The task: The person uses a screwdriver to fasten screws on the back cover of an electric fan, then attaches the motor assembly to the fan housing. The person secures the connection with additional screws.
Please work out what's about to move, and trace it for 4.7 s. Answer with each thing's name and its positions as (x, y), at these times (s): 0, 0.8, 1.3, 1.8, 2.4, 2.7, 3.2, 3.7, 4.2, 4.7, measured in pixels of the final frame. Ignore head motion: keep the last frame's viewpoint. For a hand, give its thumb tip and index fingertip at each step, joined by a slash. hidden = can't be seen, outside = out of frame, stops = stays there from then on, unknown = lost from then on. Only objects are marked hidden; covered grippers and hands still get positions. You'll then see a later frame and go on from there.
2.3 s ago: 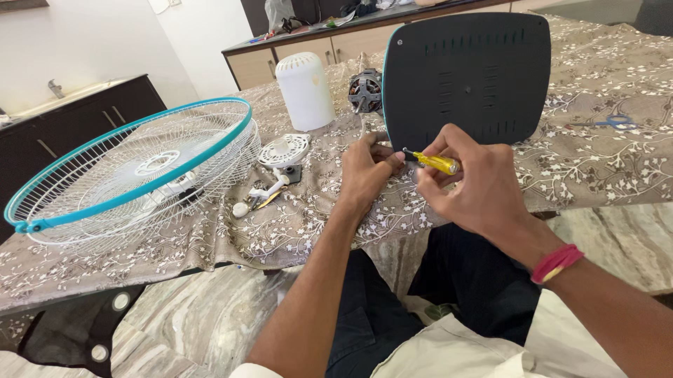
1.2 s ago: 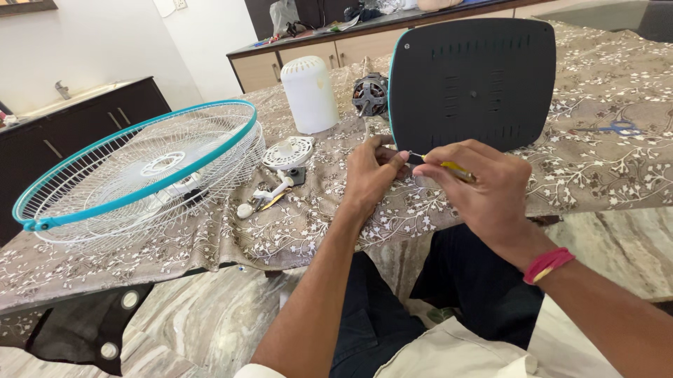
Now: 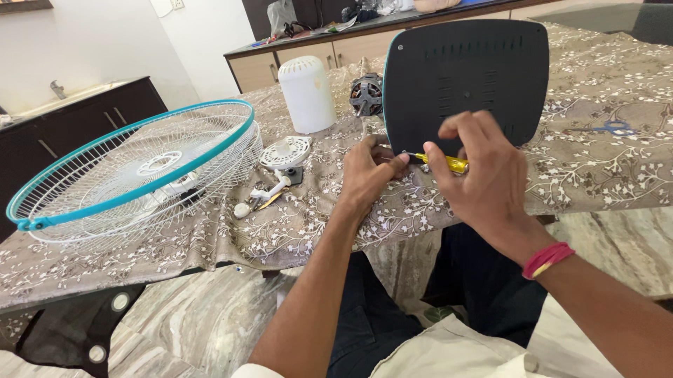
yellow-handled screwdriver: (442, 162) (426, 162) (440, 160) (437, 160) (422, 168) (427, 164) (435, 163) (428, 163) (421, 170) (428, 168)
right hand: (429, 147)/(447, 139) (414, 169)/(418, 152) (425, 142)/(463, 163) (409, 160)/(431, 140) (408, 180)/(409, 158) (406, 172)/(427, 158) (408, 165)/(425, 149) (420, 170)/(417, 150) (420, 180)/(408, 158) (417, 175)/(421, 156)

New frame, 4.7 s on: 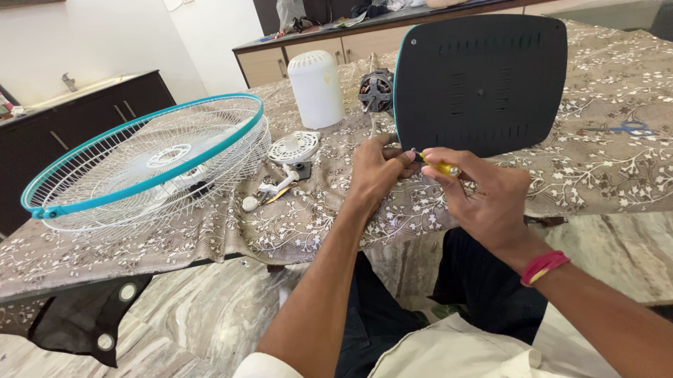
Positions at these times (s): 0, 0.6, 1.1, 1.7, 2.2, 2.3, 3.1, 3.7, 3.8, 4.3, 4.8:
yellow-handled screwdriver: (437, 164) (459, 128) (465, 119) (461, 126) (461, 130) (462, 130) (495, 109) (618, 67) (627, 64) (600, 59) (552, 24)
fan body with black base cover: (481, 90) (481, 90) (481, 90) (481, 90) (481, 90) (481, 90) (481, 90) (482, 89) (483, 91) (472, 90) (424, 96)
small silver screw: hidden hidden hidden hidden hidden hidden (441, 119) (566, 22) (560, 24) (528, 31) (501, 37)
left hand: (410, 154)/(403, 138) (409, 156)/(393, 132) (260, 172)/(258, 178) (271, 179)/(264, 178) (276, 183)/(258, 176) (275, 178)/(264, 176) (433, 123)/(432, 124) (423, 112)/(393, 90) (423, 118)/(379, 94) (417, 123)/(400, 118) (387, 135)/(364, 132)
right hand: (426, 171)/(431, 151) (458, 119)/(458, 113) (485, 88)/(472, 103) (481, 96)/(468, 111) (479, 101)/(467, 116) (482, 100)/(469, 115) (461, 117)/(459, 123) (570, 25)/(576, 27) (582, 26)/(593, 28) (552, 35)/(573, 32) (500, 42)/(511, 27)

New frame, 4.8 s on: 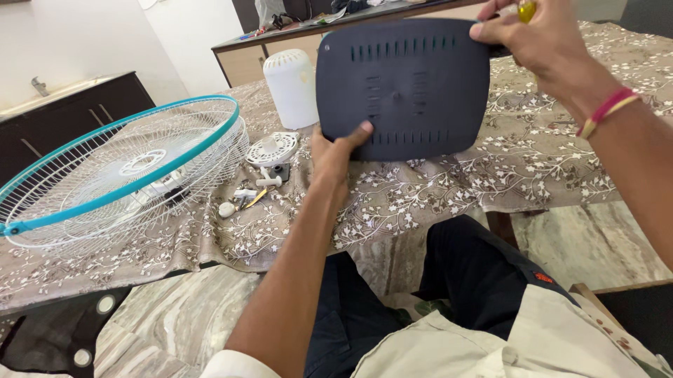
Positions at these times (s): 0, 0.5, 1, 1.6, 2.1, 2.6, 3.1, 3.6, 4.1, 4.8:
yellow-handled screwdriver: (525, 15) (515, 59) (528, 54) (588, 22) (553, 19) (537, 24) (534, 34) (510, 40) (500, 43) (498, 43)
small silver screw: (474, 29) (481, 37) stops
left hand: (366, 133)/(344, 129) (378, 139)/(340, 132) (378, 131)/(307, 103) (474, 42)/(454, 23) (475, 46)/(460, 27) (476, 46)/(461, 25) (477, 67)/(461, 24) (479, 75)/(464, 21) (483, 49)/(462, 21) (482, 47)/(463, 18)
right hand: (474, 35)/(484, 19) (470, 81)/(481, 68) (491, 70)/(503, 44) outside (558, 5)/outside (529, 15)/(549, 10) (515, 33)/(535, 27) (492, 47)/(501, 26) (488, 56)/(488, 21) (481, 49)/(486, 22)

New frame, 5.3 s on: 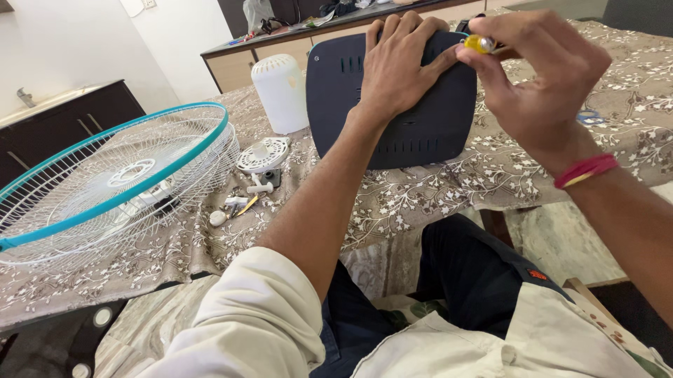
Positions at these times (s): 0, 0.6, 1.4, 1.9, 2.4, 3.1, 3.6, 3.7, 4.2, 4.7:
yellow-handled screwdriver: (476, 43) (477, 40) (489, 50) (482, 31) (492, 34) (501, 29) (493, 0) outside (506, 47) (506, 40)
left hand: (463, 51)/(443, 24) (467, 54)/(442, 25) (467, 58)/(464, 33) (470, 46)/(462, 31) (469, 62)/(453, 28) (455, 67)/(430, 24) stops
right hand: (470, 50)/(477, 27) (479, 42)/(476, 30) (456, 41)/(491, 49) (472, 35)/(473, 17) (463, 45)/(507, 34) (507, 27)/(497, 19) (473, 17)/outside (471, 16)/outside (484, 51)/(516, 40) (492, 34)/(511, 35)

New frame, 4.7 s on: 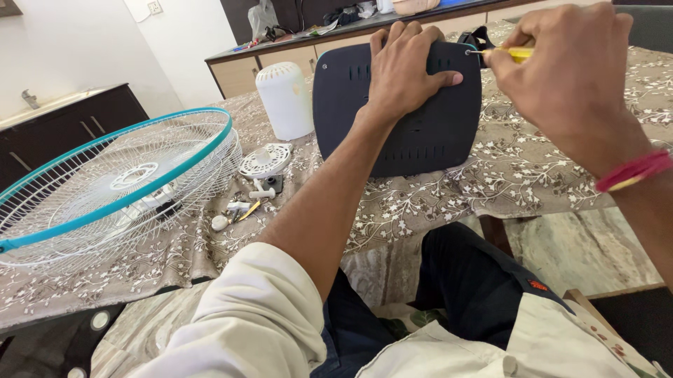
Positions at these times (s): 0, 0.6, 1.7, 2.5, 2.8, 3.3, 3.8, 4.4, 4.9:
yellow-handled screwdriver: (511, 55) (515, 58) (500, 51) (416, 145) (412, 156) (411, 162) (411, 165) (415, 164) (468, 146)
left hand: (460, 82)/(439, 41) (462, 81)/(440, 39) (458, 82)/(440, 26) (215, 194)/(220, 187) (221, 217)/(238, 199) (226, 211)/(236, 202) (219, 209)/(228, 203) (239, 204)/(234, 204) (349, 164)/(345, 168)
right hand: (497, 49)/(516, 50) (502, 64)/(517, 50) (498, 45)/(518, 65) (409, 157)/(411, 157) (403, 165)/(408, 167) (401, 173)/(410, 177) (400, 174)/(409, 175) (406, 174)/(413, 175) (424, 160)/(425, 143)

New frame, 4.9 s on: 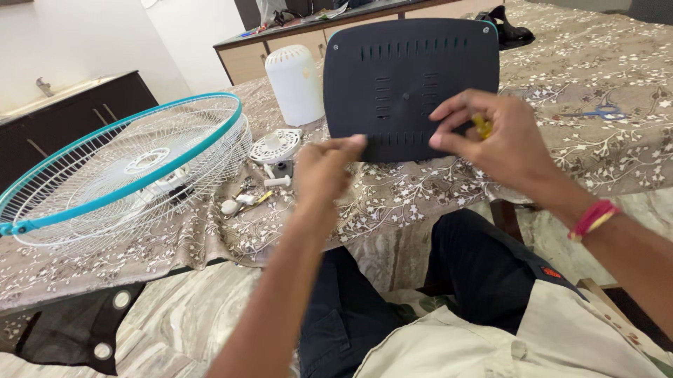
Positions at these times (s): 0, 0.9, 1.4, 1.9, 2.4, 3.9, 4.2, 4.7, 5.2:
yellow-handled screwdriver: (482, 125) (521, 122) (501, 129) (503, 131) (501, 130) (510, 133) (530, 140) (535, 155) (526, 160)
small silver screw: (364, 139) (477, 142) (475, 142) hidden hidden (482, 141) stops
left hand: (360, 145)/(355, 150) (340, 111)/(310, 103) (342, 120)/(329, 116) (342, 124)/(330, 122) (350, 128)/(342, 129) (344, 124)/(340, 122) (355, 130)/(339, 123) stops
right hand: (436, 139)/(437, 122) (481, 147)/(485, 138) (483, 141)/(485, 140) (483, 140)/(486, 140) (493, 138)/(497, 133) (493, 143)/(516, 152) (523, 160)/(529, 125) (537, 157)/(531, 147) (514, 161)/(526, 153)

